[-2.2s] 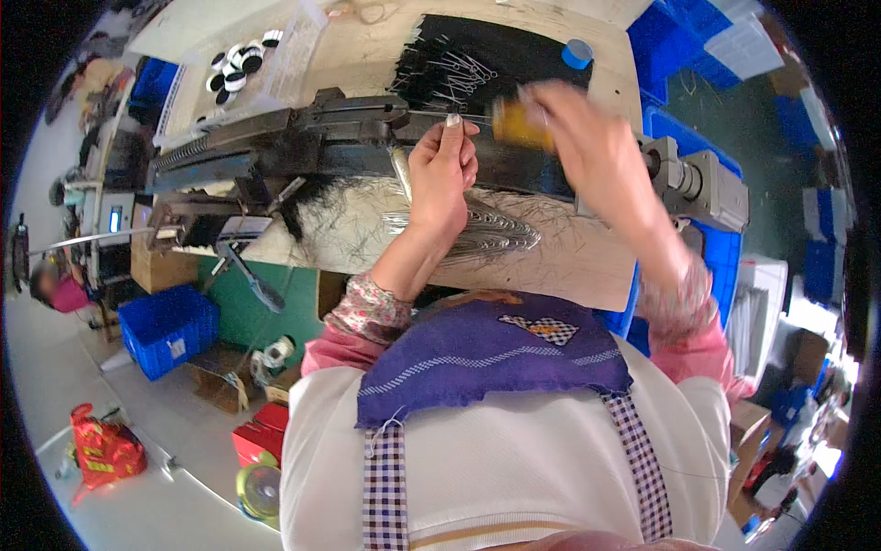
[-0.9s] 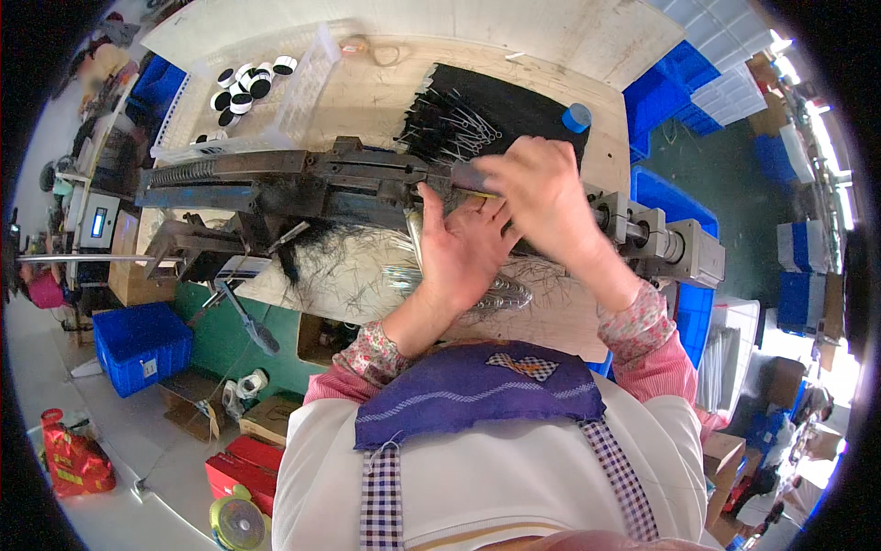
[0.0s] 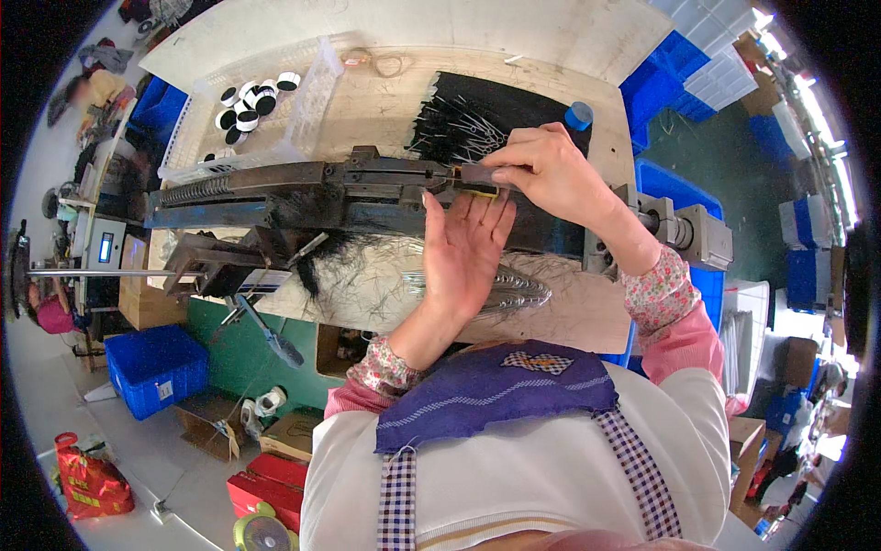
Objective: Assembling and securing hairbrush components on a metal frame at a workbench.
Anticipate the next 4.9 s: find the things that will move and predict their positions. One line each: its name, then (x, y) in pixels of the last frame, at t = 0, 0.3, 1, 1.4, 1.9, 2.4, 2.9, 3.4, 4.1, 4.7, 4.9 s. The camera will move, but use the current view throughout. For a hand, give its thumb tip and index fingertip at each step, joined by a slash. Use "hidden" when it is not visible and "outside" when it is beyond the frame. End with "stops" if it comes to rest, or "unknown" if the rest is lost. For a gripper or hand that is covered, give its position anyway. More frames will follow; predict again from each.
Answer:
yellow slotted holder: (475, 187) (474, 185) (474, 177) (475, 183) (474, 181) (470, 191) (508, 226) stops
flat grey metal plate: (479, 175) (474, 176) (494, 150) (479, 172) (504, 146) (512, 248) (513, 311) (602, 287) (564, 197) (521, 222) (517, 210)
silver clamp handle: (440, 238) (440, 238) (440, 238) (440, 238) (440, 238) (440, 238) (440, 238) (440, 238) (440, 238) (377, 236) (378, 242)
blue-handled lever: (281, 346) (281, 346) (281, 346) (281, 346) (281, 346) (281, 346) (281, 346) (233, 362) (282, 349) stops
U-shaped brush wire: hidden hidden hidden hidden hidden hidden hidden (555, 281) (429, 271) (491, 249) (510, 243)
left hand: (421, 192)/(487, 176) (425, 185)/(487, 173) (420, 189)/(483, 177) (422, 190)/(482, 177) (423, 196)/(476, 182) (442, 191)/(474, 187) (445, 326)/(473, 283) (248, 359)/(207, 372) (437, 276)/(447, 278) (294, 287)/(304, 272) (508, 257)/(508, 264)
right hand: (502, 177)/(492, 166) (497, 175)/(486, 170) (509, 153)/(503, 138) (500, 174)/(491, 166) (518, 165)/(512, 141) (506, 200)/(501, 184) (529, 311)/(522, 302) (579, 283)/(580, 265) (576, 194)/(568, 178) (537, 209)/(533, 201) (505, 119)/(501, 99)

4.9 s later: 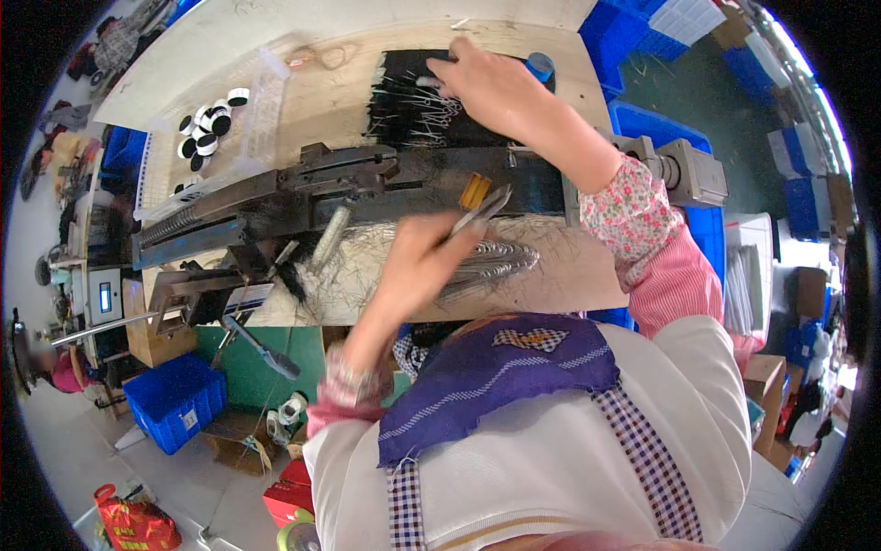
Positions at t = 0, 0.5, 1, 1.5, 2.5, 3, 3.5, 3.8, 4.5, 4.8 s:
yellow slotted holder: (475, 190) (475, 190) (475, 190) (489, 176) (522, 145) (441, 150) (417, 156) (424, 164) stops
flat grey metal plate: (477, 177) (459, 148) (419, 154) hidden hidden (448, 111) (433, 175) (433, 150) (421, 142) (428, 147)
silver clamp handle: (330, 236) (330, 236) (359, 222) (403, 238) stops
U-shaped brush wire: (480, 212) (436, 148) (443, 151) (449, 155) (461, 154) (482, 151) hidden hidden hidden hidden
left hand: (477, 229)/(480, 236) (410, 163)/(415, 154) (371, 196)/(412, 203) (280, 279)/(305, 275) (434, 162)/(450, 172) (428, 159)/(457, 167) (377, 169)/(448, 145) (377, 181)/(434, 155) (373, 177)/(429, 149) (371, 177)/(428, 150)
right hand: (450, 87)/(442, 67) (457, 157)/(448, 145) (420, 161)/(417, 153) (488, 200)/(468, 185) (544, 137)/(524, 118) (447, 139)/(433, 134) (458, 173)/(433, 156) (454, 141)/(446, 136) (447, 140)/(432, 132) (451, 143)/(442, 136)

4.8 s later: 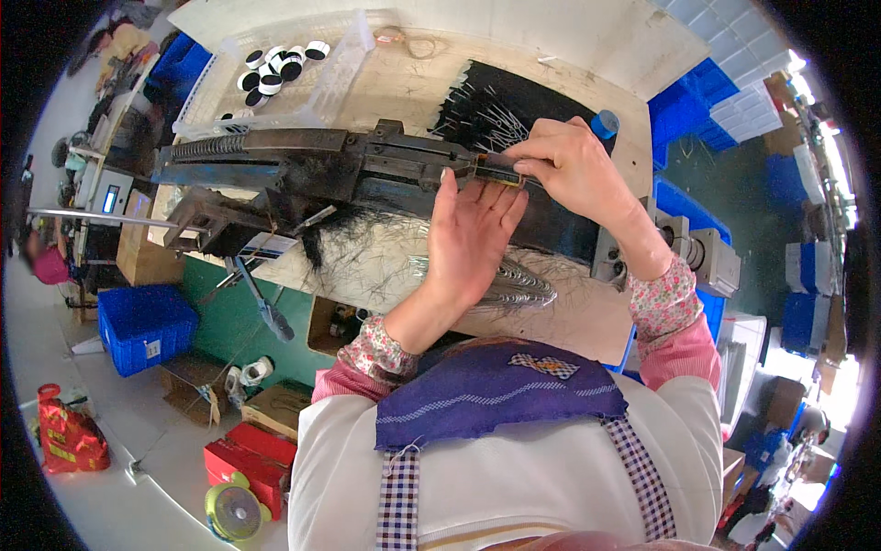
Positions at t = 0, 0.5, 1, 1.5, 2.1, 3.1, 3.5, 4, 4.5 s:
yellow slotted holder: (500, 172) (490, 169) (497, 171) (498, 170) (498, 184) (503, 209) stops
flat grey metal plate: (501, 163) (492, 171) (498, 159) (526, 132) hidden (556, 277) (576, 287) (533, 196) (529, 124)
blue-handled lever: (275, 321) (275, 321) (275, 321) (275, 321) (275, 321) (251, 312) (273, 322) stops
U-shaped brush wire: hidden hidden hidden (529, 181) (529, 181) (529, 181) (529, 181) (510, 174) hidden
U-shaped brush wire: hidden hidden hidden hidden hidden hidden (528, 271) (493, 219) (477, 272)
left hand: (444, 170)/(502, 166) (438, 173)/(495, 172) (434, 172)/(494, 173) (437, 174)/(493, 174) (462, 180)/(490, 180) (264, 301)/(223, 300) (533, 300)/(531, 281) (507, 247)/(518, 267) (480, 280)/(469, 282)
right hand: (523, 167)/(517, 157) (516, 177)/(510, 167) (519, 164)/(512, 155) (541, 148)/(544, 135) (531, 205)/(529, 183) (533, 282)/(537, 270) (554, 276)/(555, 259) (553, 195)/(539, 174) (542, 125)/(540, 112)

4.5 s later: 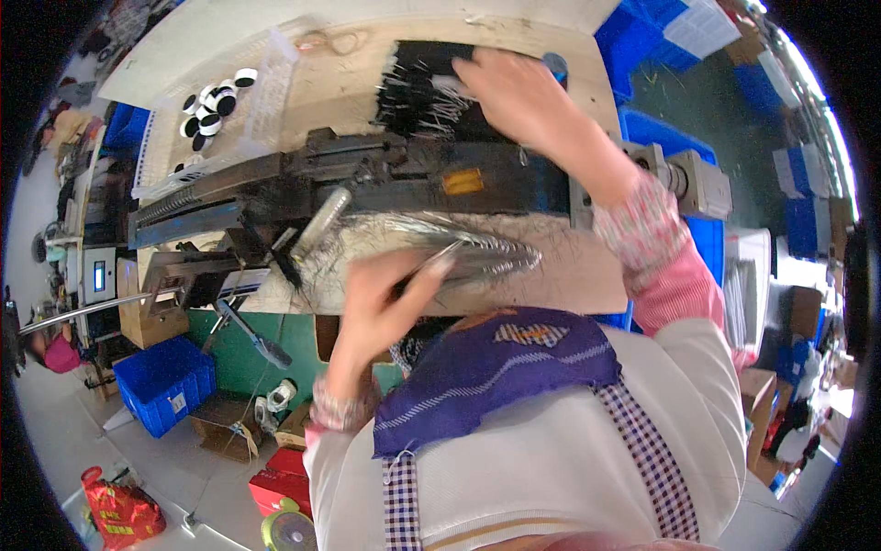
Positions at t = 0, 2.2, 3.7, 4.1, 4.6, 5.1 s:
yellow slotted holder: (463, 182) (532, 249) (433, 150) (439, 149) stops
flat grey metal plate: (461, 88) hidden (442, 144) (441, 138) (453, 118) (442, 134)
U-shaped brush wire: (440, 258) (470, 160) hidden hidden (479, 155) (479, 155)
left hand: (444, 265)/(436, 269) (522, 171)/(527, 198) (375, 157)/(455, 138) (377, 156)/(444, 136) (376, 166)/(445, 143) (376, 162)/(438, 138)
right hand: (474, 86)/(470, 73) (537, 235)/(544, 221) (478, 151)/(456, 138) (471, 134)/(459, 128) (475, 117)/(466, 106) (471, 133)/(460, 124)

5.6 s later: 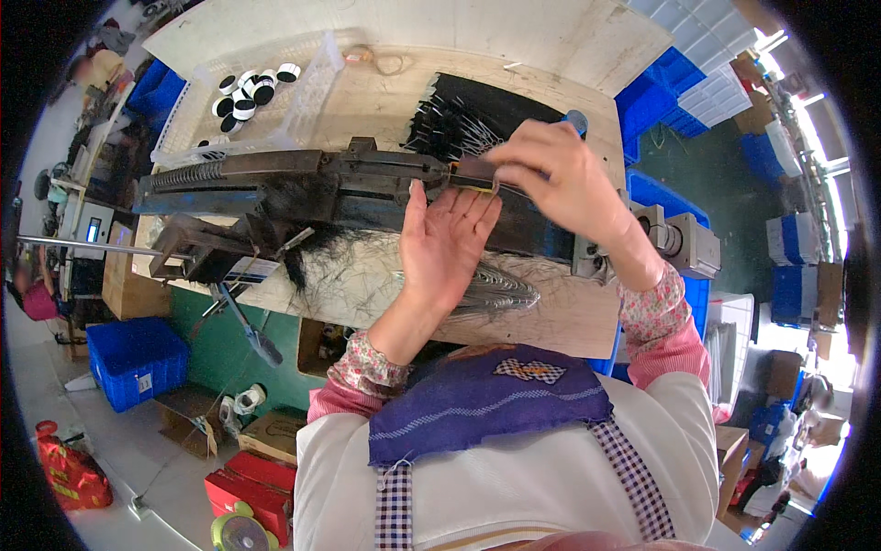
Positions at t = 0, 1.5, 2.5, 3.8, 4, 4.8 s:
yellow slotted holder: (472, 183) (492, 217) stops
flat grey metal plate: (476, 169) (443, 290) (309, 237) hidden hidden (299, 237)
left hand: (412, 182)/(475, 176) (393, 319)/(401, 297) (274, 341)/(247, 330) (272, 345)/(240, 335) (268, 344)/(242, 334) (310, 243)/(314, 226)
right hand: (506, 169)/(499, 158) (469, 308)/(452, 280) (321, 258)/(311, 214) (320, 266)/(305, 215) stops

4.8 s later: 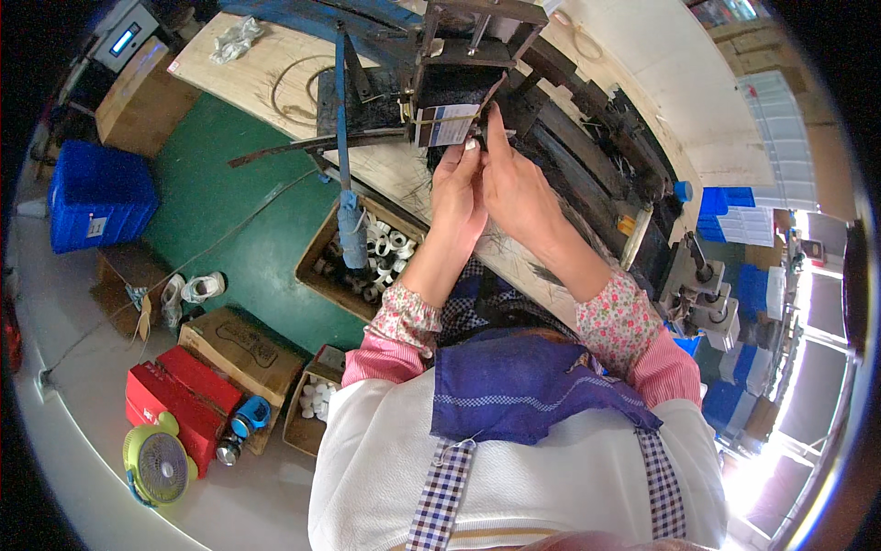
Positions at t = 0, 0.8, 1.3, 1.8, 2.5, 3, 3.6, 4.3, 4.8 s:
flat grey metal plate: (482, 131) (489, 133) (494, 135) (484, 132) (571, 308) (602, 315) (675, 232) (657, 262) (643, 283)
silver clamp handle: (636, 237) (636, 237) (636, 237) (636, 237) (636, 237) (636, 237) (671, 231) (645, 184) (645, 184)
blue-handled lever: (352, 231) (352, 231) (352, 231) (352, 231) (295, 217) (396, 186) (407, 219) stops
left hand: (473, 144)/(479, 130) (488, 142)/(492, 129) (481, 139)/(491, 138) (477, 142)/(487, 138) (295, 200)/(250, 171) (429, 206)/(416, 167) (675, 205)/(685, 230) (568, 256)/(558, 265) (627, 286)/(636, 264)
right hand: (484, 165)/(503, 110) (487, 170)/(503, 117) (491, 167)/(514, 115) (481, 168)/(499, 120) (560, 307)/(548, 301) (594, 315)/(581, 314) (682, 243)/(683, 225) (616, 301)/(616, 290) (632, 288)/(636, 277)

